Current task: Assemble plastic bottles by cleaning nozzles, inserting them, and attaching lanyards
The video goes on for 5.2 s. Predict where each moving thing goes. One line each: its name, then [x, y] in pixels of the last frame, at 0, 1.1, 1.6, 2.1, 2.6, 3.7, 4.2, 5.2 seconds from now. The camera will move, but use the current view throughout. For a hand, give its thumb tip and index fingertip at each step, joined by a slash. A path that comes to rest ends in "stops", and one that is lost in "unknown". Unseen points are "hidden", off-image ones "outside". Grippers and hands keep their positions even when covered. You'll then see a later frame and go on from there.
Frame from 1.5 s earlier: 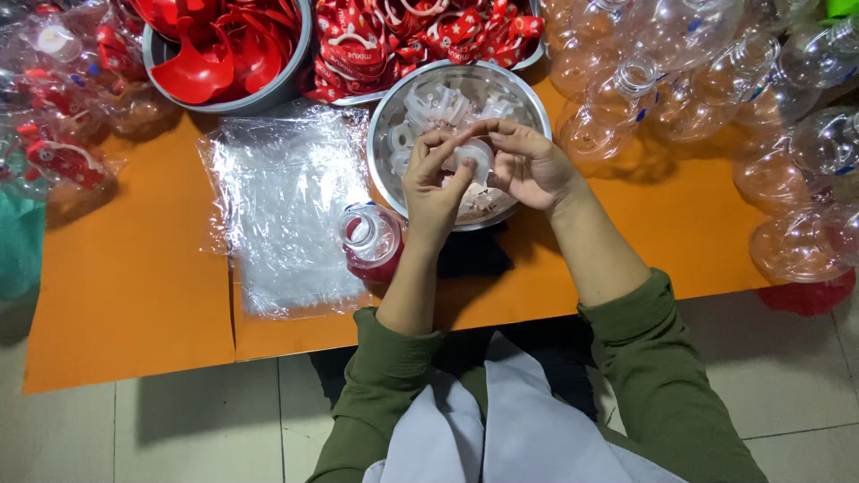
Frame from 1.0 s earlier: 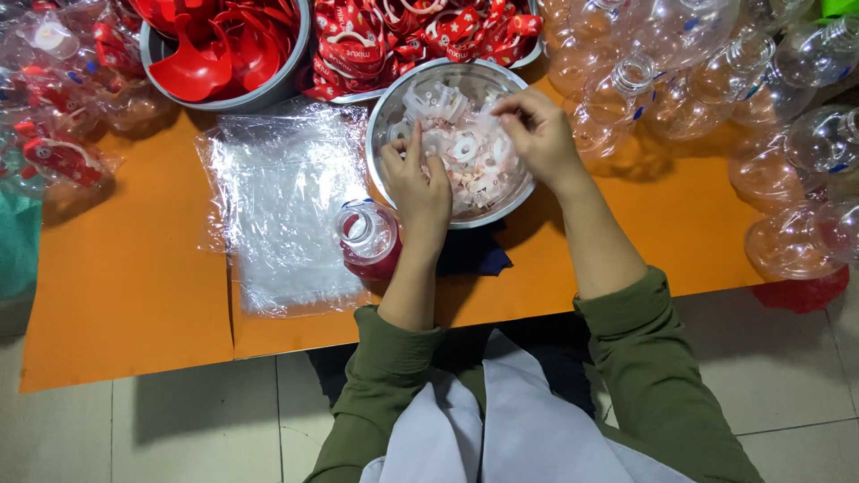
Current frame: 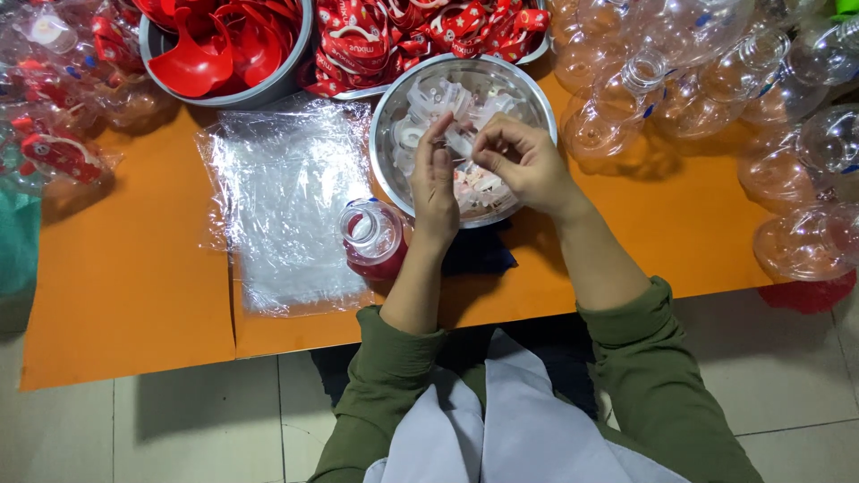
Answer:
translucent plastic nozzle cap: [460, 145] [431, 170] [445, 173] [438, 174] [441, 170] [446, 169] [444, 171] [438, 189]
dark blue cloth: [479, 250] [455, 253] [464, 231] [455, 203] [455, 207] [468, 184] [453, 225] [463, 197]
left hand: [433, 153]/[439, 112] [394, 147]/[443, 132] [408, 148]/[457, 136] [402, 150]/[449, 131] [412, 155]/[455, 139] [419, 154]/[457, 140] [412, 157]/[457, 144] [394, 181]/[462, 144]
right hand: [468, 158]/[473, 152] [466, 270]/[464, 263] [472, 222]/[490, 236] [451, 196]/[448, 179] [459, 196]/[442, 192] [464, 178]/[451, 165] [453, 200]/[434, 183] [472, 196]/[437, 189]

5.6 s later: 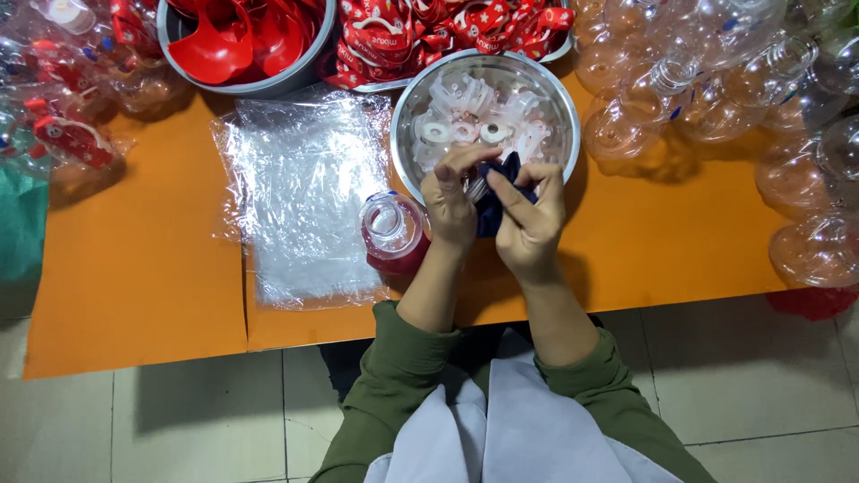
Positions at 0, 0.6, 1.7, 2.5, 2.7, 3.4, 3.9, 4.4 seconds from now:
translucent plastic nozzle cap: [475, 186] [475, 176] [484, 173] [493, 172] [493, 172] [476, 175] [505, 176] [507, 184]
dark blue cloth: [498, 192] [492, 191] [497, 192] [499, 198] [496, 202] [481, 205] [504, 200] [505, 216]
left hand: [430, 170]/[497, 150] [456, 147]/[485, 160] [461, 149]/[487, 164] [487, 165]/[499, 157] [479, 165]/[498, 159] [464, 152]/[490, 154] [509, 174]/[516, 160] [534, 208]/[520, 151]
right hand: [513, 184]/[484, 172] [504, 185]/[479, 172] [510, 176]/[496, 163] [515, 181]/[504, 165] [514, 182]/[505, 162] [491, 195]/[493, 170] [511, 174]/[522, 159] [514, 203]/[502, 171]

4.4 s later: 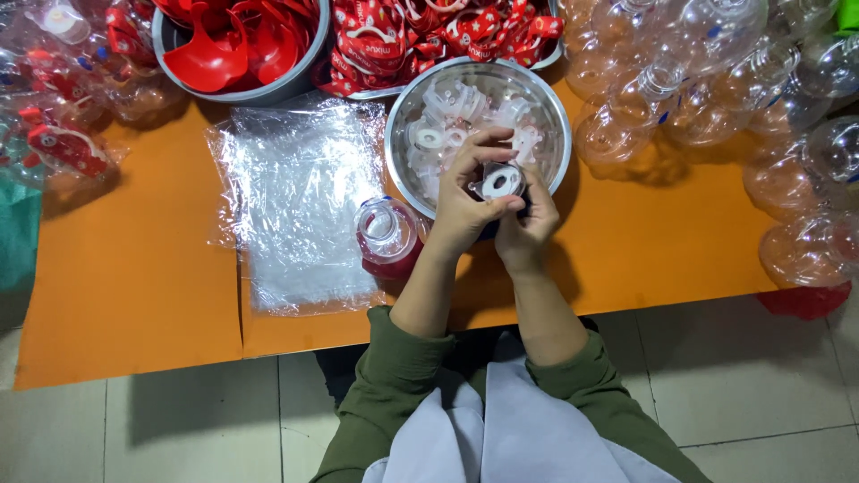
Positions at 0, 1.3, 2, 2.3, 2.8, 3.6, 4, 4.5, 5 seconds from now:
translucent plastic nozzle cap: [501, 182] [457, 177] [467, 180] [475, 176] [488, 174] [489, 176] [463, 177] [451, 166] [454, 158]
dark blue cloth: [499, 215] [474, 207] [482, 215] [492, 215] [508, 213] [498, 208] [497, 209] [486, 243] [490, 240]
left hand: [528, 206]/[513, 150] [429, 154]/[460, 136] [451, 161]/[469, 135] [456, 161]/[481, 144] [473, 170]/[485, 114] [469, 166]/[506, 141] [430, 172]/[472, 140] [412, 161]/[449, 131] [419, 156]/[440, 120]
right hand: [508, 201]/[496, 170] [471, 199]/[469, 191] [489, 195]/[474, 196] [499, 188]/[482, 188] [505, 187]/[493, 185] [491, 194]/[483, 181] [499, 212]/[484, 189] [473, 278]/[479, 284] [464, 261]/[462, 266]

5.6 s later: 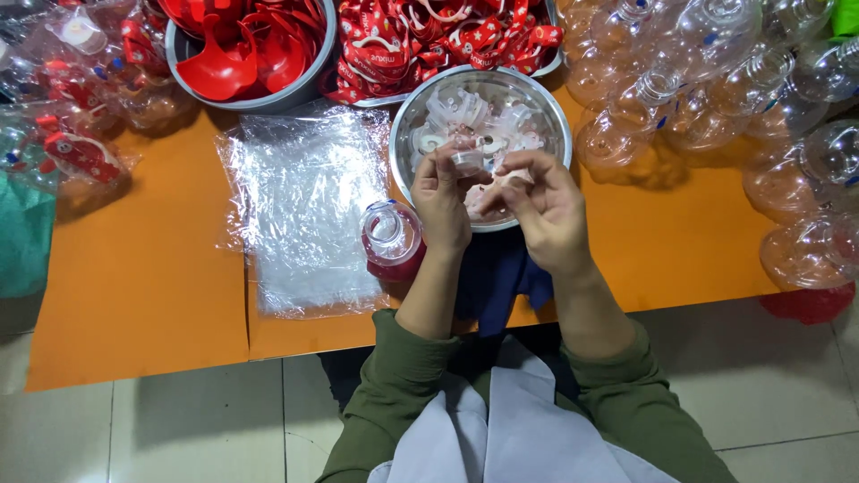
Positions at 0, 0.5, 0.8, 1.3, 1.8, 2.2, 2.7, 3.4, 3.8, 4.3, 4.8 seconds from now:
translucent plastic nozzle cap: [467, 164] [459, 149] [475, 155] [481, 158] [477, 155] [469, 152] [479, 157] [480, 160] [482, 162] stops
left hand: [441, 156]/[460, 157] [438, 163]/[450, 152] [452, 156]/[462, 149] [467, 158]/[482, 161] [478, 162]/[477, 156] [461, 154]/[465, 149] [475, 158]/[474, 149] [475, 158]/[477, 152] [478, 158]/[476, 151] [478, 157]/[484, 147] [483, 158]/[488, 153]
right hand: [504, 188]/[506, 162] [485, 170]/[493, 154] [486, 164]/[494, 156] [483, 160]/[488, 155] [489, 157]/[484, 153] [487, 164]/[481, 140] [484, 163]/[501, 128] [482, 164]/[503, 142] [482, 164]/[500, 146] [489, 163]/[508, 137] [493, 160]/[503, 141]

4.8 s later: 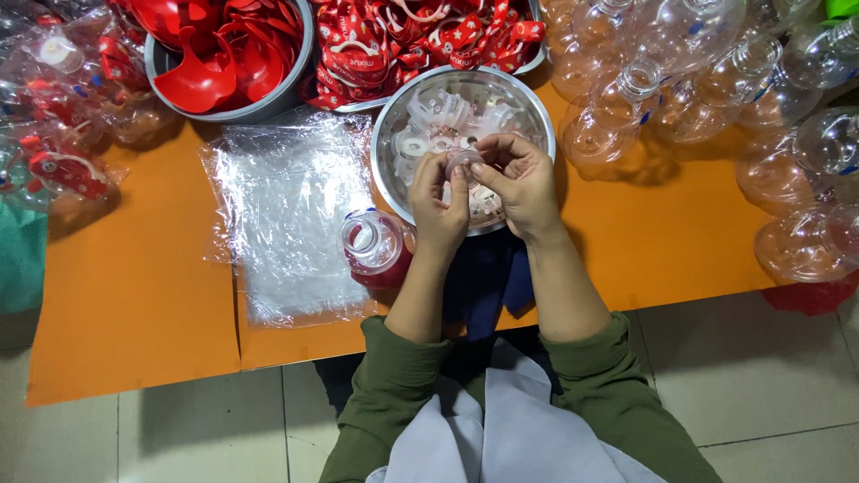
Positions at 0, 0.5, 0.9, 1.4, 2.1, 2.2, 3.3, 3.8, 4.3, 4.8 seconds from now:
translucent plastic nozzle cap: [464, 162] [453, 159] [470, 162] [466, 161] [462, 162] [467, 164] [412, 219] [350, 239] stops
left hand: [457, 164]/[463, 159] [452, 161]/[454, 151] [469, 171]/[463, 149] [465, 166]/[464, 151] [459, 161]/[460, 151] [459, 165]/[460, 150] [390, 261]/[335, 246] [394, 232]/[360, 219] [393, 236]/[349, 211] [392, 241]/[351, 216]
right hand: [470, 164]/[481, 143] [458, 173]/[472, 158] [474, 168]/[494, 156] [468, 165]/[485, 149] [469, 163]/[481, 156] [471, 164]/[488, 142] [415, 246]/[424, 181] [356, 257]/[318, 223] [344, 277]/[311, 195] [349, 266]/[320, 198]

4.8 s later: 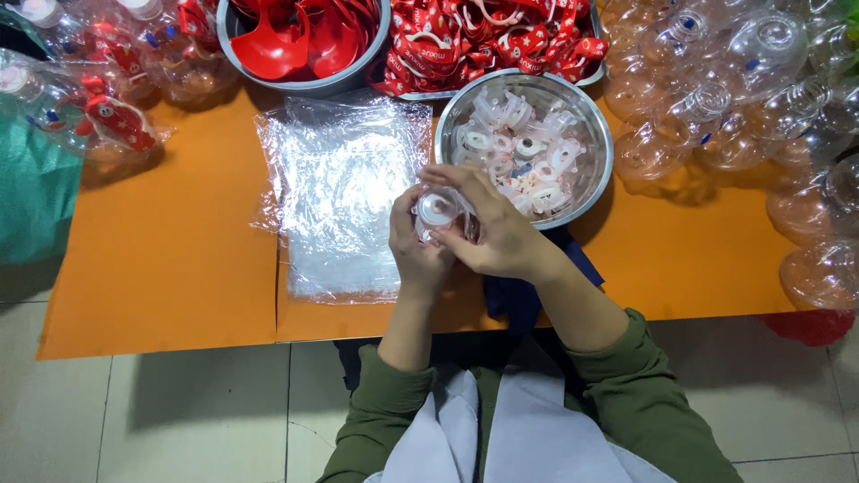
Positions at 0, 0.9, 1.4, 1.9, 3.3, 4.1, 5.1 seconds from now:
translucent plastic nozzle cap: [438, 208] [440, 209] [444, 206] [532, 172] [539, 149] [541, 165] hidden
left hand: [465, 222]/[425, 194] [463, 216]/[425, 191] [465, 222]/[426, 198] [416, 248]/[413, 195] [533, 159]/[530, 141] [536, 166]/[530, 148] [519, 187]/[514, 155]
right hand: [433, 238]/[423, 166] [441, 221]/[435, 180] [435, 226]/[436, 179] [557, 153]/[528, 168] [539, 156]/[549, 135] [555, 161]/[544, 145] [565, 165]/[547, 172]

